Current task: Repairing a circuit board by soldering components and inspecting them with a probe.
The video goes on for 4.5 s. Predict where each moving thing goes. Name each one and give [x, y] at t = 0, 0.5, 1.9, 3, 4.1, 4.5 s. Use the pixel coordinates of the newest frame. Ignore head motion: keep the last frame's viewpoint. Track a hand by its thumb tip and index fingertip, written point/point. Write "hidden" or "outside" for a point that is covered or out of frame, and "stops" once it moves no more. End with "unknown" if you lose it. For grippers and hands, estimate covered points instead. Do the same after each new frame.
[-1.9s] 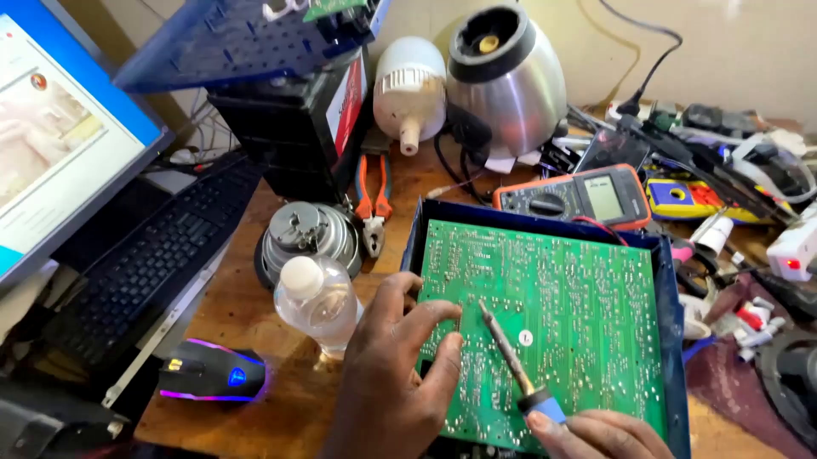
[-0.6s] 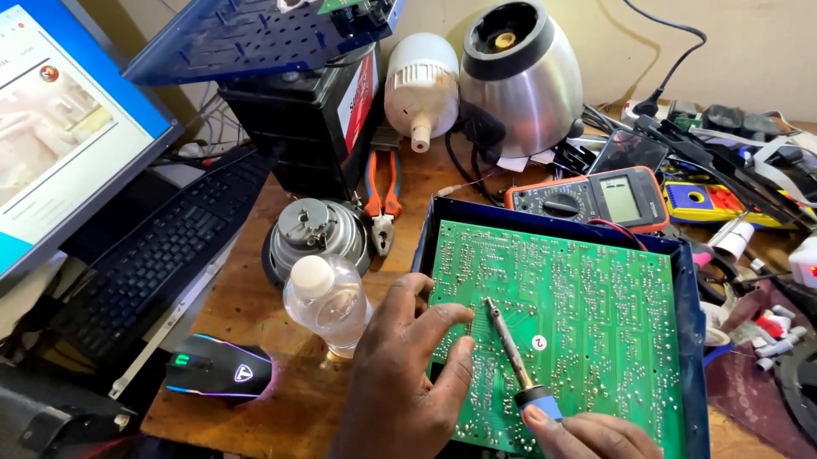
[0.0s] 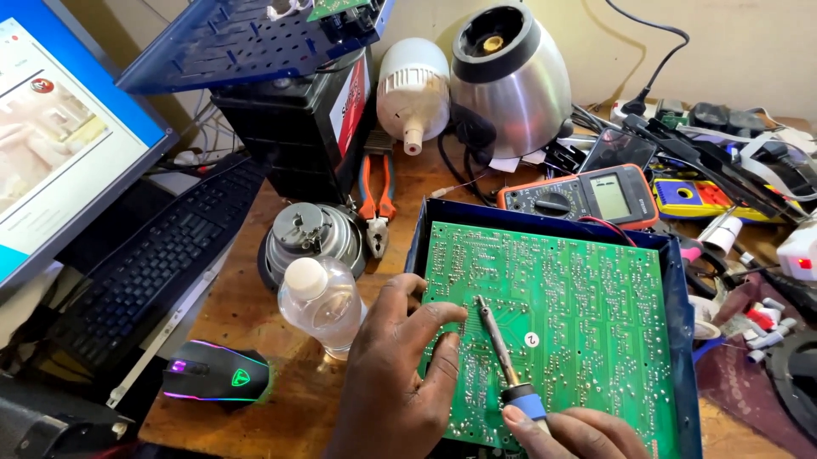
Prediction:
blue-handled soldering iron: [523, 402] [549, 402] [566, 402] [554, 406] [567, 411] [578, 413]
right hand: [515, 443]/[510, 409] [550, 441]/[542, 414] [568, 430]/[569, 428] [560, 446]/[547, 417] [558, 456]/[563, 416] outside/[573, 418]

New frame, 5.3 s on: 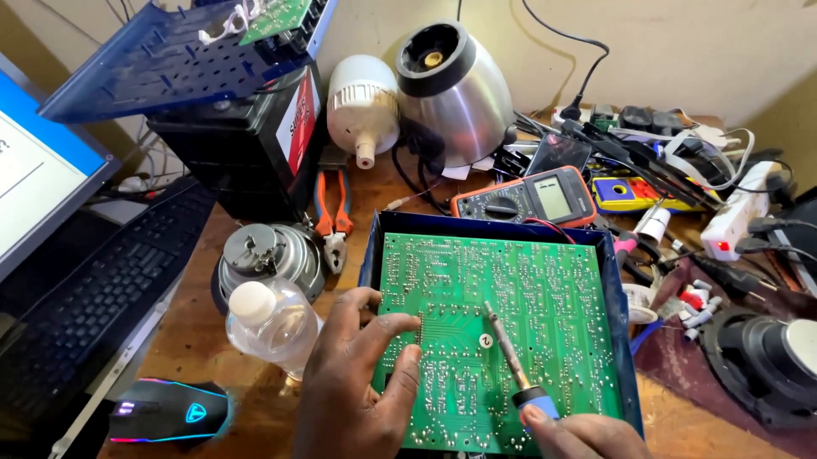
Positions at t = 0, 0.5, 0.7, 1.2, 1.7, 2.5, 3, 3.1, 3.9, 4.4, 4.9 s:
blue-handled soldering iron: [536, 404] [534, 409] [542, 394] [597, 324] [583, 318] [582, 326] [581, 335] [595, 323] [586, 337] [586, 338] [621, 326]
right hand: [539, 434]/[529, 409] [540, 447]/[529, 416] [550, 441]/[559, 412] [648, 349]/[627, 317] [631, 335]/[612, 310] [638, 353]/[611, 325] [645, 365]/[614, 340] [658, 365]/[625, 332] [647, 372]/[611, 347] [646, 370]/[612, 348] [669, 362]/[647, 331]

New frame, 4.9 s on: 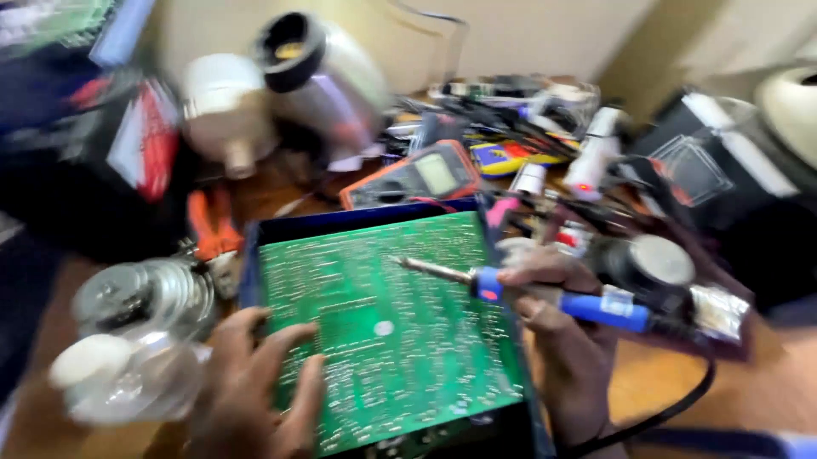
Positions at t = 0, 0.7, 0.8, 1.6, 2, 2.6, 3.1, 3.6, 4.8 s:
blue-handled soldering iron: [490, 286] [650, 315] stops
left hand: [316, 361]/[309, 331] [297, 356]/[289, 322] [301, 357]/[294, 319] [288, 349]/[268, 304] [321, 363]/[277, 282] [354, 374]/[320, 296] stops
right hand: [531, 309]/[513, 285] [655, 369]/[637, 311] [659, 370]/[636, 311] [445, 321]/[445, 260] [431, 333]/[427, 281] [429, 362]/[410, 337] [451, 351]/[430, 351] [448, 345]/[423, 319] [449, 341]/[428, 293]

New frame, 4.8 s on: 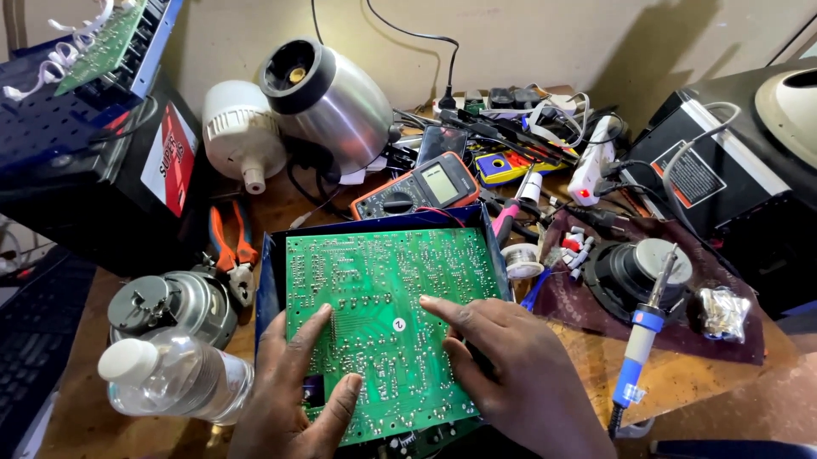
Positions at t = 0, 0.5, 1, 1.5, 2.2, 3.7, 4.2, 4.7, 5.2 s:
right hand: [445, 344]/[424, 298] [447, 349]/[422, 326] [447, 348]/[424, 329] [447, 351]/[424, 331] [446, 351]/[423, 333] [445, 351]/[425, 332] [445, 347]/[422, 321] [445, 349]/[417, 307] [446, 350]/[426, 294]

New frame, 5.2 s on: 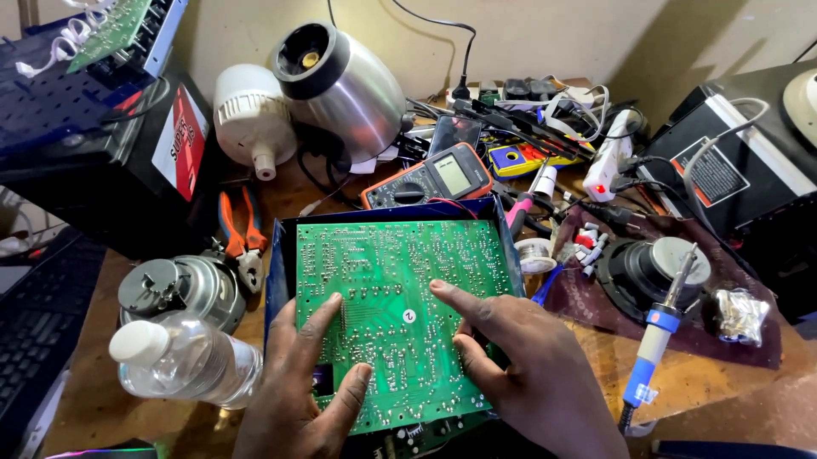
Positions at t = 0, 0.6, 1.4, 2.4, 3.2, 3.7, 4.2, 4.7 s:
large green circuit board: [405, 315] [405, 315] [405, 314] [405, 322] [429, 342] [408, 349] [409, 344] [403, 333]
left hand: [364, 366]/[340, 295] [366, 367]/[340, 296] [364, 367]/[340, 296] [332, 369]/[305, 283] [313, 345]/[324, 287] [317, 361]/[339, 285] [273, 350]/[290, 286] [316, 398]/[328, 313]
right hand: [458, 341]/[440, 284] [456, 339]/[434, 293] [458, 341]/[435, 298] [508, 310]/[494, 276] [573, 334]/[582, 320] [533, 358]/[516, 328] [461, 450]/[448, 371] [455, 426]/[443, 366]

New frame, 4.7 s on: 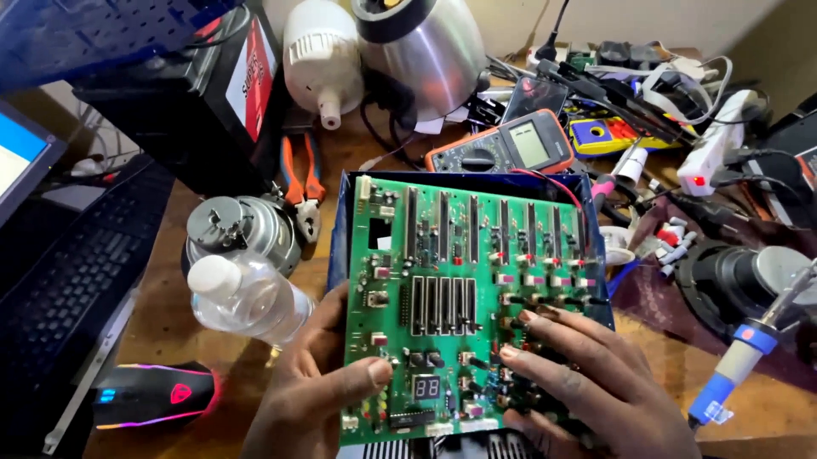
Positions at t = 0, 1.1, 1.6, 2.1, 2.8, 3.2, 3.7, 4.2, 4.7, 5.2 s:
large green circuit board: [472, 312] [465, 289] stops
left hand: [384, 366]/[393, 279] [391, 341]/[386, 268] [391, 341]/[382, 265] [389, 341]/[376, 268] [387, 341]/[378, 270] [388, 342]/[374, 273] [389, 343]/[378, 276] [390, 340]/[383, 273] stops
right hand: [513, 415]/[511, 353] [507, 295]/[495, 249] [538, 277]/[519, 246] [587, 291]/[549, 249] [595, 267]/[574, 237] [597, 301]/[551, 243] [611, 285]/[576, 249] [605, 315]/[554, 250] [609, 296]/[575, 250] [611, 291]/[574, 253]

